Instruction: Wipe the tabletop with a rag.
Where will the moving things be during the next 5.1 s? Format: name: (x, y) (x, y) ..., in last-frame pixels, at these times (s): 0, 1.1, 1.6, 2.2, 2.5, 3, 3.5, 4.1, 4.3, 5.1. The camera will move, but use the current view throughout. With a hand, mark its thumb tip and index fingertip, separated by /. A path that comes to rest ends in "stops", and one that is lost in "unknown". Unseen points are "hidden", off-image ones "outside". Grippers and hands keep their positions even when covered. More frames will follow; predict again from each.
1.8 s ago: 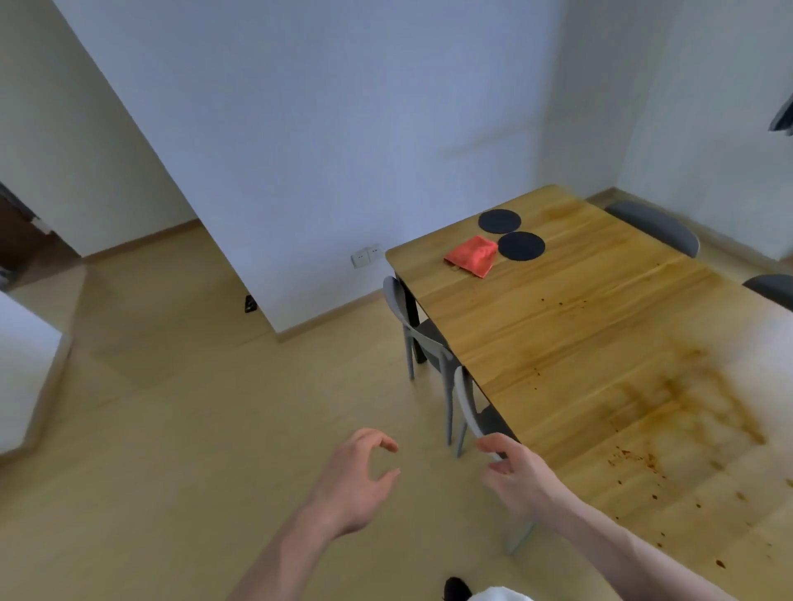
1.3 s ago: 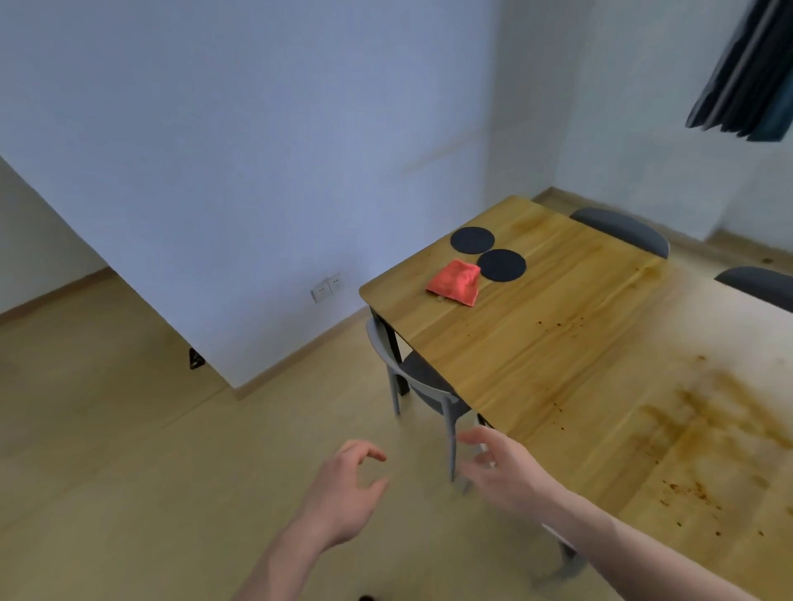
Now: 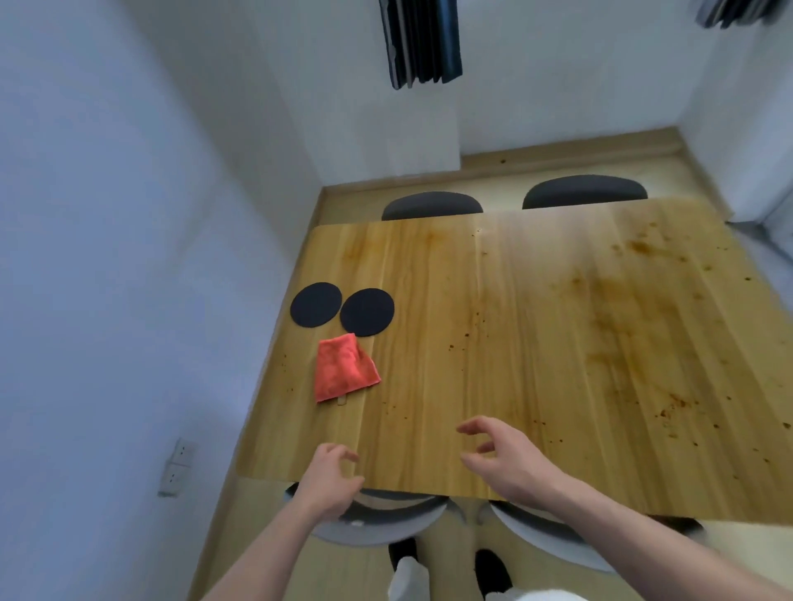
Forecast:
red rag: (344, 368) (325, 362) (293, 389) (319, 421) (324, 415) (397, 435) (426, 439) (465, 434) (484, 431) (489, 427)
left hand: (362, 475)/(358, 456) (306, 351)/(303, 344) (294, 362)/(301, 353) (276, 465)/(280, 450) (264, 476)/(269, 461) (284, 477)/(290, 456) (302, 496)/(313, 459) (378, 451)/(374, 411) (418, 433)/(396, 403) (422, 430)/(399, 408)
right hand: (461, 448)/(456, 423) (425, 431)/(430, 412) (402, 437)/(407, 417) (345, 459)/(354, 430) (321, 451)/(315, 416) (400, 482)/(400, 445) (392, 476)/(407, 443) (449, 467)/(466, 431) (465, 460)/(482, 431) (474, 462)/(484, 420)

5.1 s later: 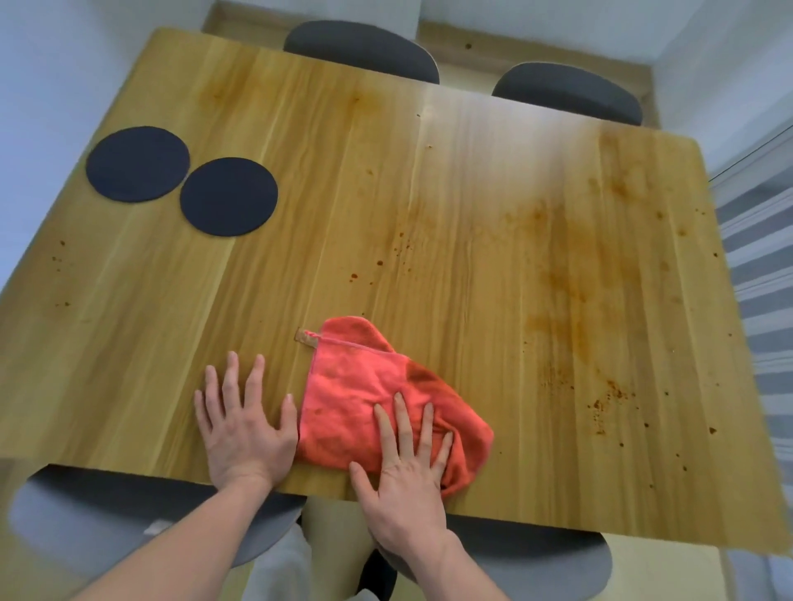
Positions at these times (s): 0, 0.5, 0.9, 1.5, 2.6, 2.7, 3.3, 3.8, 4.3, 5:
red rag: (385, 406) (519, 415) (525, 415) (703, 448) (639, 393) (637, 394) (542, 367) (538, 357) (495, 347) (440, 333)
left hand: (285, 401)/(255, 361) (287, 398)/(254, 360) (288, 398)/(256, 360) (264, 396)/(234, 364) (287, 398)/(254, 360) stops
right hand: (354, 459)/(381, 398) (492, 457)/(517, 409) (490, 451)/(523, 408) (663, 466)/(702, 443) (573, 391)/(603, 364) (571, 392)/(603, 366) (477, 386)/(507, 344) (491, 356)/(510, 322) (444, 353)/(463, 315) (391, 349)/(401, 309)

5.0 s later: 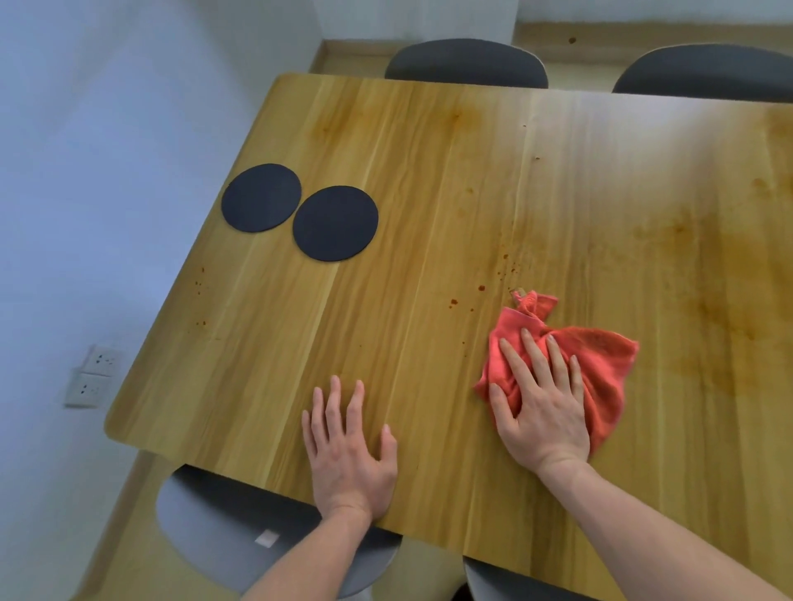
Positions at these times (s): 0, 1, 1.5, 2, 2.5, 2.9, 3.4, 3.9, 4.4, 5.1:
red rag: (555, 372) (537, 364) (401, 341) (242, 308) (195, 276) (179, 318) (209, 289) (233, 301) (214, 288) (322, 343)
left hand: (384, 426)/(356, 385) (153, 355)/(127, 349) (159, 353)/(139, 343) (156, 352)/(137, 342) (159, 355)/(139, 343) (153, 353)/(139, 344) (159, 357)/(137, 345) (155, 356)/(134, 344) (162, 358)/(139, 347) (155, 366)/(139, 340)
right hand: (496, 386)/(508, 341) (493, 378)/(508, 338) (359, 364)/(377, 323) (207, 342)/(205, 305) (149, 300)/(155, 278) (154, 349)/(140, 332) (187, 315)/(192, 282) (215, 325)/(220, 287) (180, 305)/(194, 271) (302, 368)/(308, 326)

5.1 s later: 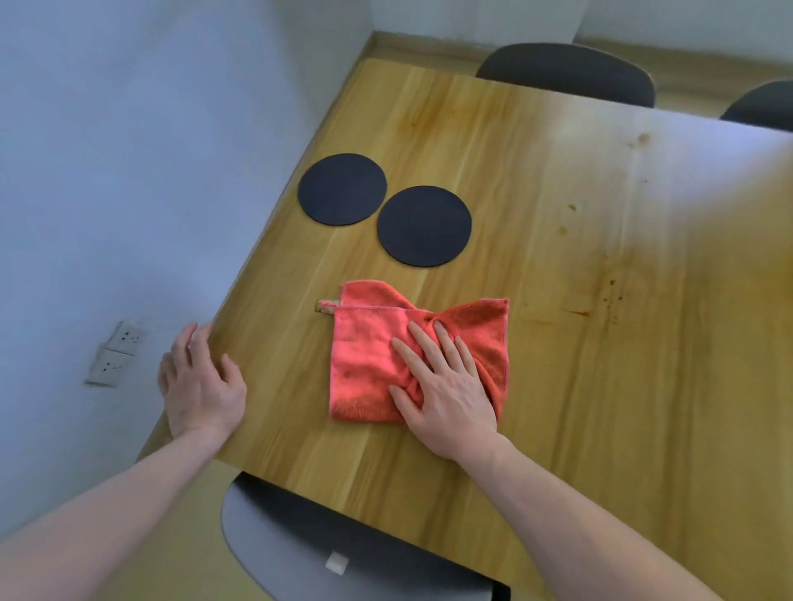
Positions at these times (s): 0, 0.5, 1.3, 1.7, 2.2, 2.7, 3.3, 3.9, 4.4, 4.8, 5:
red rag: (416, 356) (621, 377) outside outside outside outside outside outside (634, 310) (694, 325) outside
left hand: (224, 361)/(208, 331) (557, 408)/(552, 358) (591, 413)/(570, 364) (593, 413)/(569, 365) (595, 414)/(569, 365) (595, 414)/(569, 365) (597, 415)/(571, 367) (595, 414)/(572, 365) (590, 419)/(567, 369) (590, 414)/(571, 366) (594, 413)/(573, 364)
right hand: (395, 382)/(400, 335) (590, 403)/(603, 353) outside outside outside outside outside outside (591, 332)/(586, 288) (668, 341)/(674, 298) (792, 360)/outside

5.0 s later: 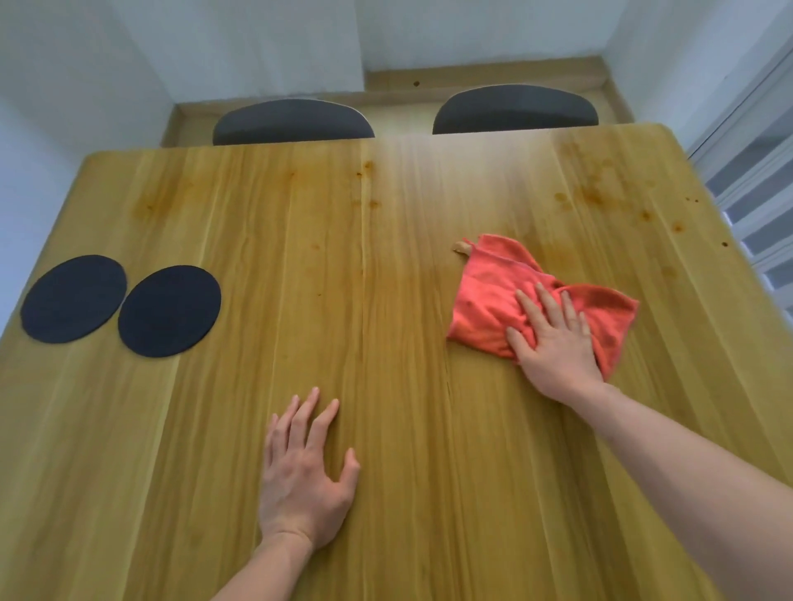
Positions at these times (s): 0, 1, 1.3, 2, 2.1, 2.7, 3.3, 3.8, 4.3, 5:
red rag: (537, 309) (550, 303) (550, 301) (588, 294) (636, 282) (695, 241) (612, 237) (639, 239) (525, 252) (515, 254)
left hand: (352, 448)/(334, 403) (354, 455)/(337, 408) (354, 454)/(338, 406) (489, 392)/(455, 347) (494, 385)/(456, 341) (489, 382)/(456, 340) (488, 383)/(455, 341) (490, 383)/(457, 339) (486, 387)/(456, 342) (486, 389)/(455, 345)
right hand: (509, 329)/(521, 292) (520, 323)/(537, 289) (520, 323)/(538, 288) (562, 313)/(578, 275) (605, 301)/(623, 266) (664, 247)/(696, 232) (579, 258)/(588, 225) (586, 250)/(613, 226) (475, 280)/(485, 239) (466, 279)/(478, 238)

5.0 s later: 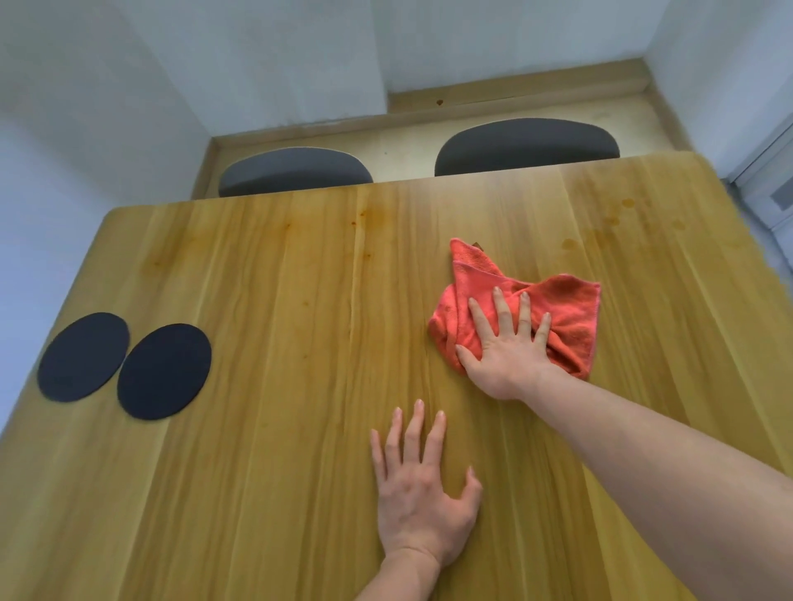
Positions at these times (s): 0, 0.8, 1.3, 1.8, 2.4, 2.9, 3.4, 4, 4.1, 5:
red rag: (514, 316) (479, 327) (345, 324) (299, 327) (299, 328) (295, 330) (205, 322) (160, 334) (194, 323) (228, 301)
round black mat: (165, 372) (162, 371) (205, 445) (254, 491) stops
round black mat: (83, 357) (83, 357) (83, 357) (83, 357) (107, 414) (118, 442) (125, 452) stops
left hand: (475, 475)/(445, 419) (193, 412)/(175, 374) (189, 511)/(197, 451) (140, 395)/(128, 359) (124, 446)/(101, 424) (112, 464)/(96, 464) (114, 466)/(93, 479) stops
right hand: (459, 344)/(475, 296) (420, 341)/(454, 307) (288, 348)/(319, 306) (245, 363)/(270, 315) (246, 362)/(271, 315) (246, 364)/(271, 317) (149, 357)/(178, 312) (143, 368)/(141, 332) (179, 354)/(180, 317) (190, 338)/(199, 302)

